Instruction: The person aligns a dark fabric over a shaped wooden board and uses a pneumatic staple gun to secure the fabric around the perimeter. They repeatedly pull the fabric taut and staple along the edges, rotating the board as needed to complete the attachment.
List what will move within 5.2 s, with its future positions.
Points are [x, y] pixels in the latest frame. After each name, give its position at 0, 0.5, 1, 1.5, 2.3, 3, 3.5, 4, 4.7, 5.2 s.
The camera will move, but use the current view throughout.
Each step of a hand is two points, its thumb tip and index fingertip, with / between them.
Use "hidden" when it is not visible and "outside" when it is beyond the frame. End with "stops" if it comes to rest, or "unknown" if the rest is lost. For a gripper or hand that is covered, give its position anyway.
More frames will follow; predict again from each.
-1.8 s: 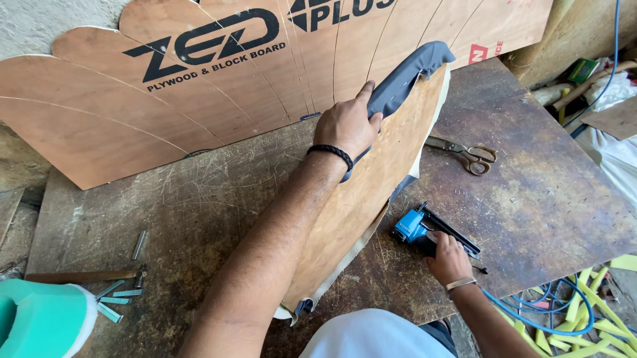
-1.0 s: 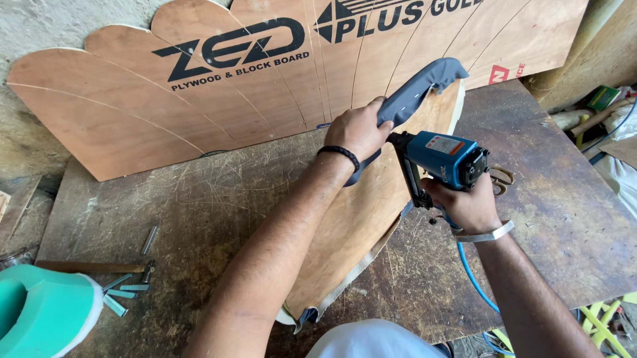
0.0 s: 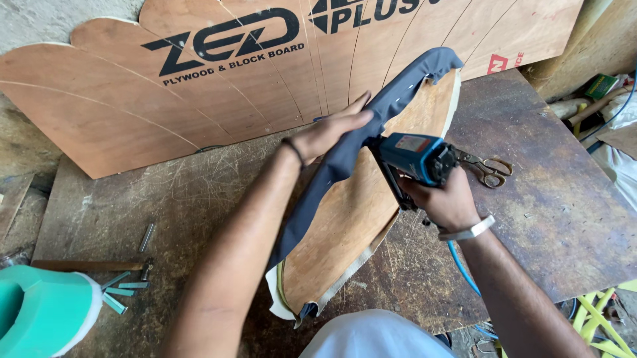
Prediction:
wooden board with dark fabric cover: [360, 189] [359, 187] [363, 188] [362, 176] [334, 209] [325, 211] [337, 231] [337, 229] [328, 225] [323, 232]
blue pneumatic staple gun: [413, 167] [421, 182] [391, 188] [399, 198] [495, 238] [495, 240] [495, 240] [495, 240] [495, 240] [487, 246]
left hand: [375, 113]/[370, 88] [351, 173]/[345, 119] [348, 195]/[336, 128] [325, 202]/[322, 147] [274, 234]/[275, 233] [360, 300]/[359, 308] [433, 231]/[431, 230] [450, 232]/[437, 216] [448, 244]/[439, 227] [441, 235]/[436, 229]
right hand: [402, 187]/[402, 164] [402, 198]/[411, 169] [384, 209]/[390, 194] [388, 219]/[392, 200] [468, 252]/[478, 235] [397, 210]/[384, 191] [452, 241]/[468, 242] [450, 253]/[451, 259] [447, 228]/[446, 235] [487, 258]/[498, 243]

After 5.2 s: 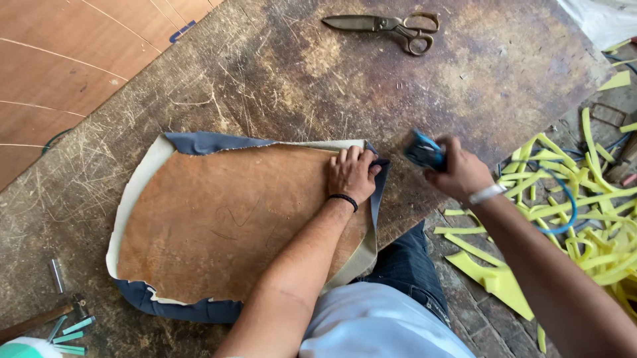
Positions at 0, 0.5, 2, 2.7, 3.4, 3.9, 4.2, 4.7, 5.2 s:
wooden board with dark fabric cover: [241, 224] [239, 225] [242, 229] [239, 226] [244, 216] [214, 209] [232, 254] [231, 187] [236, 184]
blue pneumatic staple gun: [430, 154] [414, 178] [449, 143] [406, 174] [440, 140] [452, 168] stops
left hand: [378, 167]/[372, 159] [373, 164]/[371, 158] [359, 187]/[368, 178] [357, 184]/[366, 179] [255, 119]/[263, 125] [167, 145]/[148, 137] [236, 207]/[244, 163] [235, 31]/outside [261, 79]/[269, 7]
right hand: [432, 176]/[442, 150] [416, 195]/[433, 191] [433, 171]/[452, 137] [412, 193]/[427, 187] [423, 160]/[437, 130] [299, 115]/[271, 126] [291, 43]/[281, 102] [269, 47]/[268, 84] [372, 147]/[398, 124]

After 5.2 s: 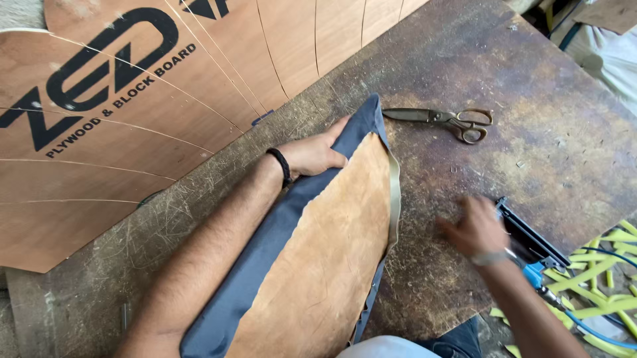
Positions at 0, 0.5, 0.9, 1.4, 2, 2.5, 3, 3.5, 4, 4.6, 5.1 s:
wooden board with dark fabric cover: [311, 249] [309, 254] [313, 257] [313, 255] [290, 245] [294, 244] [294, 244] [294, 244] [294, 244] [305, 265] [318, 281]
blue pneumatic staple gun: [520, 249] [491, 228] [417, 141] [418, 142] [517, 177] [575, 245] [568, 275] [530, 260] [460, 242] [456, 216] [489, 235]
left hand: [343, 166]/[352, 116] [346, 169]/[348, 116] [340, 169]/[350, 123] [349, 172]/[355, 118] [308, 157]/[307, 128] [438, 228]/[441, 218] [500, 234]/[499, 225] [483, 266]/[481, 249] [402, 234]/[425, 243] [250, 236]/[224, 221] [289, 260]/[296, 218]
right hand: [432, 224]/[457, 204] [476, 246]/[500, 217] [408, 161]/[413, 156] [413, 168]/[412, 158] [517, 186]/[491, 168] [591, 253]/[568, 234] [589, 282]/[564, 258] [549, 265]/[531, 250] [463, 246]/[434, 228] [447, 234]/[454, 202] [411, 138]/[383, 172]

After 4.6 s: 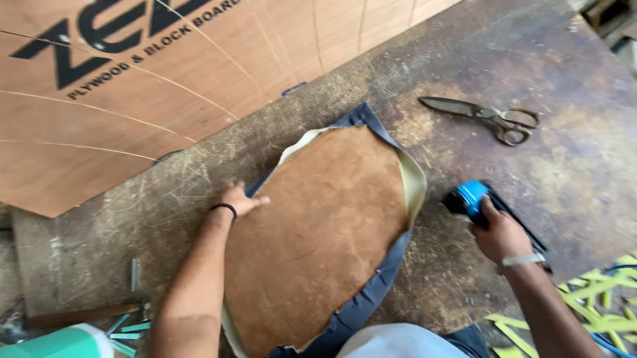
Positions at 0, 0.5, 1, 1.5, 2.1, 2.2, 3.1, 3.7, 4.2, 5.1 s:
wooden board with dark fabric cover: [318, 237] [349, 246] [366, 238] [363, 225] [358, 244] [357, 242] [366, 262] [347, 241] [353, 232] [354, 236]
blue pneumatic staple gun: [483, 211] [529, 230] [529, 230] [525, 214] [535, 174] [548, 151] [497, 191] [467, 207] [434, 208] [496, 136]
left hand: [269, 199]/[244, 180] [330, 217]/[334, 182] [428, 105]/[453, 108] [407, 156]/[423, 94] [411, 159]/[436, 92] [411, 159]/[434, 95] [417, 198]/[438, 130] [385, 137]/[405, 85] [361, 89]/[390, 77] [365, 157]/[385, 79]
right hand: [470, 228]/[482, 197] [467, 117]/[429, 149] [439, 147]/[429, 173] [453, 196]/[465, 190] [508, 197]/[510, 177] [510, 173]/[515, 154] [475, 218]/[475, 205] [443, 222]/[445, 195] [422, 230]/[419, 215] [475, 165]/[475, 140]

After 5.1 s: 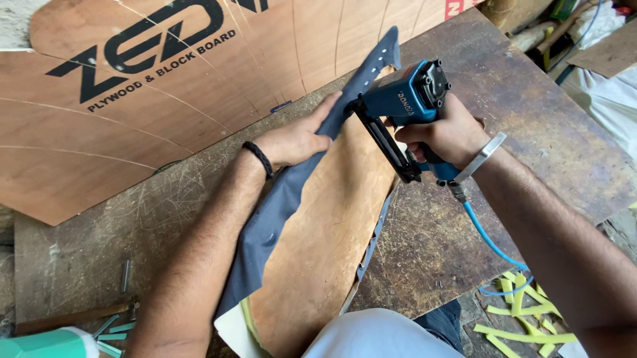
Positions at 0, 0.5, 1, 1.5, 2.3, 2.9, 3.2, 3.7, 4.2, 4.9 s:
wooden board with dark fabric cover: [320, 204] [322, 211] [324, 213] [331, 214] [323, 204] [312, 215] [320, 214] [355, 211] [344, 203] [336, 191]
blue pneumatic staple gun: [406, 114] [381, 148] [383, 170] [373, 189] [440, 199] [483, 204] stops
left hand: [326, 144]/[336, 89] [326, 176]/[322, 101] [298, 198]/[300, 144] [312, 221]/[299, 132] [283, 182]/[286, 137] [264, 202]/[252, 195] [267, 208]/[257, 198] [270, 221]/[266, 223] [272, 197]/[270, 197] [279, 189]/[279, 188]
right hand: [399, 138]/[398, 122] [379, 178]/[375, 164] [378, 209]/[379, 186] [370, 224]/[365, 192] [442, 221]/[447, 191] [386, 224]/[397, 209] [387, 216]/[396, 214] [383, 244]/[392, 246] [286, 177]/[287, 170] [277, 178]/[286, 187]

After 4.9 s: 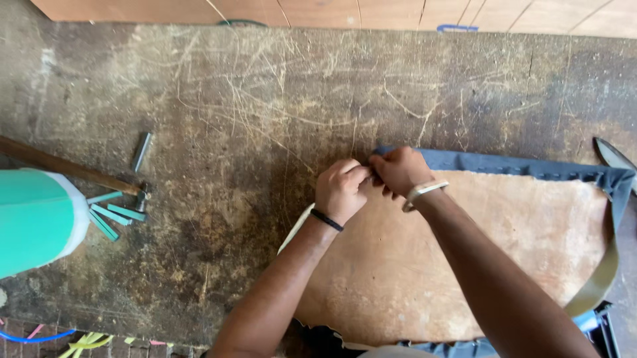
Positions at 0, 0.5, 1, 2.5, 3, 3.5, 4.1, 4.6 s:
wooden board with dark fabric cover: [453, 254] [446, 247] [458, 258] [453, 261] [460, 267] [476, 268] [476, 262] [473, 257]
blue pneumatic staple gun: [595, 326] [595, 326] [595, 326] [455, 184] [539, 254] [487, 259] [455, 197] [434, 195]
left hand: [364, 173]/[366, 173] [380, 159]/[395, 172] [409, 172]/[405, 161] [423, 193]/[400, 162] [344, 190]/[384, 182] [405, 211]/[416, 174] [398, 209]/[398, 173] [399, 214]/[396, 172]
right hand: [372, 154]/[376, 175] [397, 166]/[397, 187] [554, 273]/[560, 266] [446, 200]/[459, 207] [516, 284]/[525, 273] [474, 283]/[480, 264] [447, 216]/[453, 219] [428, 224]/[444, 232]

